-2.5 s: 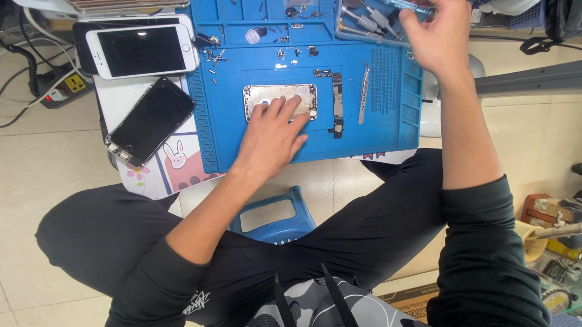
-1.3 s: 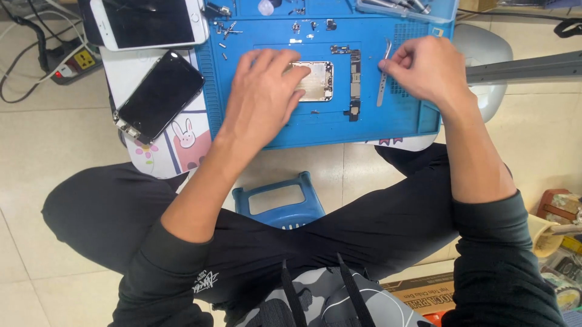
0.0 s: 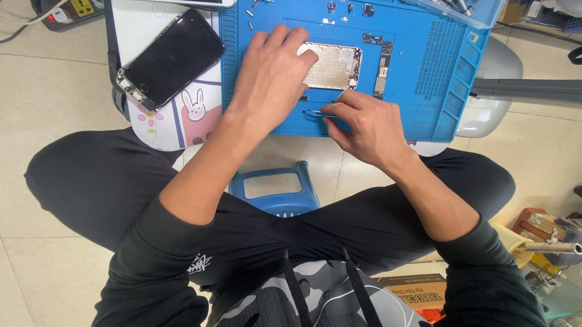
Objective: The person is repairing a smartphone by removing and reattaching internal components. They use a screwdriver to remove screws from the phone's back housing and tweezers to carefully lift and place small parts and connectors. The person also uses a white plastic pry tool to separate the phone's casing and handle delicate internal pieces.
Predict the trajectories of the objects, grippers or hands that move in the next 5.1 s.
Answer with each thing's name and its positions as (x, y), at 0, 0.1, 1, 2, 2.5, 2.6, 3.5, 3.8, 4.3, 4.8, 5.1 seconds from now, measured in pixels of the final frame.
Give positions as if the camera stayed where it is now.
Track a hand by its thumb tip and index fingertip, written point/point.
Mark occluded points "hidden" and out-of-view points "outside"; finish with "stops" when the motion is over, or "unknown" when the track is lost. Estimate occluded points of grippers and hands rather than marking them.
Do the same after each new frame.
curved metal tweezers: (324, 114) (324, 114) (392, 80) (410, 80) (407, 82) (406, 82) (390, 75) (382, 80) (377, 79) stops
tiny metal phone part: (304, 112) (304, 112) (360, 76) (371, 74) (370, 77) (370, 77) (366, 73) (361, 78) (359, 79) (358, 78) hidden
left hand: (301, 85)/(304, 63) (301, 80)/(307, 61) (353, 63)/(359, 81) (363, 69)/(372, 83) (362, 70)/(370, 84) (361, 72)/(369, 84) (344, 91)/(345, 80) (344, 106)/(347, 81) (346, 110)/(349, 81) (346, 111)/(350, 74) (347, 107)/(352, 73)
right hand: (327, 115)/(325, 111) (328, 115)/(325, 111) (389, 77)/(387, 75) (398, 78)/(396, 74) (397, 79)/(393, 77) (396, 79)/(392, 79) (389, 75)/(388, 78) (382, 80)/(382, 82) (379, 81)/(379, 81) stops

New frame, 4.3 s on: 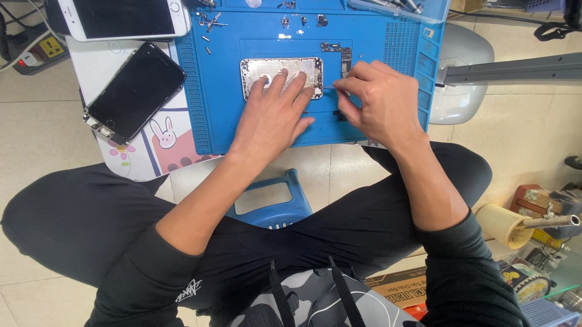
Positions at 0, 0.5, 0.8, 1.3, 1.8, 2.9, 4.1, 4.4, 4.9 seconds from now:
curved metal tweezers: (332, 87) (331, 88) (331, 86) (331, 88) (365, 75) (366, 66) (313, 120) (308, 123) (306, 124)
left hand: (311, 118)/(310, 91) (312, 119)/(311, 83) (314, 115)/(312, 82) (312, 111)/(312, 81) (318, 110)/(312, 83) (318, 119)/(311, 88) (291, 70)/(278, 80) (295, 74)/(281, 80) (298, 79)/(284, 77)
right hand: (337, 87)/(338, 87) (338, 87)/(335, 85) (337, 87)/(335, 86) (341, 89)/(334, 86) (363, 74)/(358, 72) (363, 69)/(366, 49) (296, 126)/(299, 121) stops

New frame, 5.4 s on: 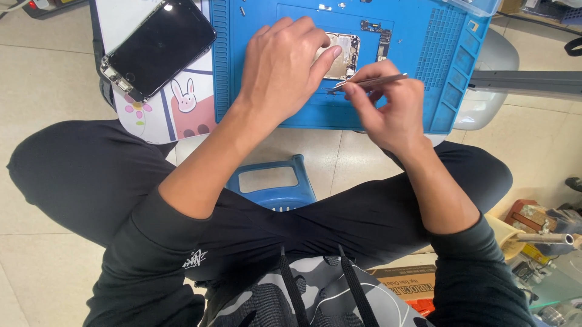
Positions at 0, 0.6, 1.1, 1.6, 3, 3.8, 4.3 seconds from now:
curved metal tweezers: (371, 81) (422, 59) (404, 76) (457, 70) (449, 77) (420, 81) (400, 80)
left hand: (337, 49)/(320, 50) (356, 51)/(363, 55) (354, 63)/(362, 63) (373, 56)/(379, 49) (381, 73)/(388, 65) (343, 87)/(349, 67) (346, 98)/(346, 71)
right hand: (347, 83)/(349, 86) (400, 54)/(409, 56) (375, 69)/(386, 68) (433, 60)/(437, 61) (422, 70)/(426, 69) (405, 73)/(408, 73) (382, 75)/(385, 73)

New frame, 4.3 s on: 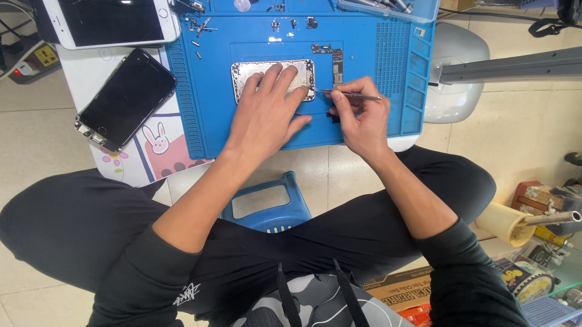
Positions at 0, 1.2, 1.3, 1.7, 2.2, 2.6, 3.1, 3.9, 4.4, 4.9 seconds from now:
curved metal tweezers: (353, 94) (332, 99) (330, 99) (319, 100) (324, 99) (328, 100) (378, 75) (380, 61) stops
gray precision screwdriver: hidden hidden hidden hidden hidden hidden hidden outside outside (360, 70)
right hand: (334, 92)/(337, 90) (331, 91)/(334, 93) (331, 92)/(335, 93) (330, 92)/(334, 92) (330, 92)/(335, 93) (336, 92)/(339, 91) (382, 80)/(382, 66) (417, 5)/(408, 5) outside (359, 61)/(362, 61)

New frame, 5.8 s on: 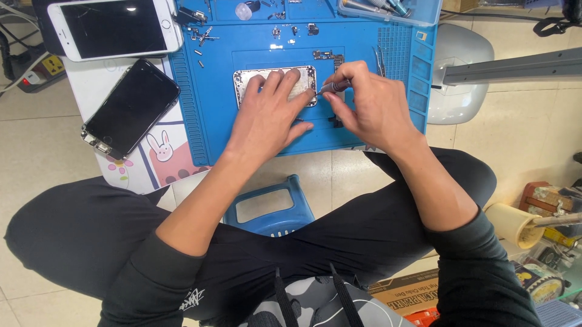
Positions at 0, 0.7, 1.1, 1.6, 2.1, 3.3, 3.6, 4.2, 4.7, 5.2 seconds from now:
gray precision screwdriver: (337, 86) (330, 91) (323, 94) (322, 92) (321, 90) hidden hidden (385, 39) outside outside
left hand: (311, 125)/(309, 89) (310, 126)/(310, 94) (310, 125)/(308, 98) (310, 126)/(308, 98) (309, 124)/(307, 92) (311, 124)/(309, 96) (311, 124)/(308, 96) (312, 123)/(309, 90) (319, 142)/(311, 90) (317, 137)/(312, 90)
right hand: (328, 93)/(337, 80) (327, 98)/(333, 89) (326, 93)/(327, 87) (327, 91)/(322, 84) (323, 87)/(320, 80) (322, 87)/(322, 77) (324, 89)/(318, 79) (395, 31)/(388, 23) outside (401, 36)/(402, 40)

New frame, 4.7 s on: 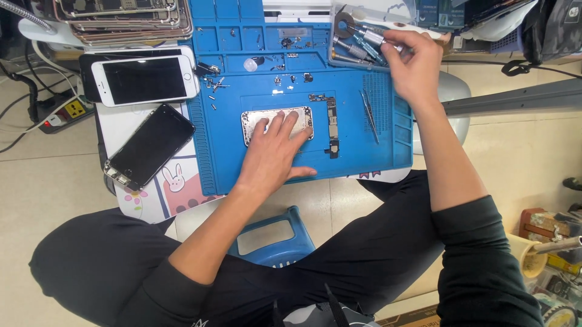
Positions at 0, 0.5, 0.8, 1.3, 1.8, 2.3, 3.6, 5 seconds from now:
curved metal tweezers: (369, 115) (369, 115) (382, 115) (357, 116) (328, 117) (260, 137) (114, 109) (331, 120)
small black phone component: (208, 69) (208, 69) (208, 69) (208, 69) (208, 69) (208, 69) (211, 64) (301, 113)
left hand: (317, 172)/(308, 127) (315, 167)/(309, 127) (310, 162)/(307, 131) (291, 138)/(290, 118) (277, 138)/(276, 115) (285, 142)/(282, 120) (281, 136)/(269, 120) (297, 118)/(295, 112)
right hand: (385, 45)/(383, 34) (381, 83)/(382, 85) (374, 117)/(377, 115) (362, 99)/(356, 97) (341, 91)/(335, 90) (315, 102)/(313, 97) (219, 62)/(217, 59) (303, 126)/(300, 125)

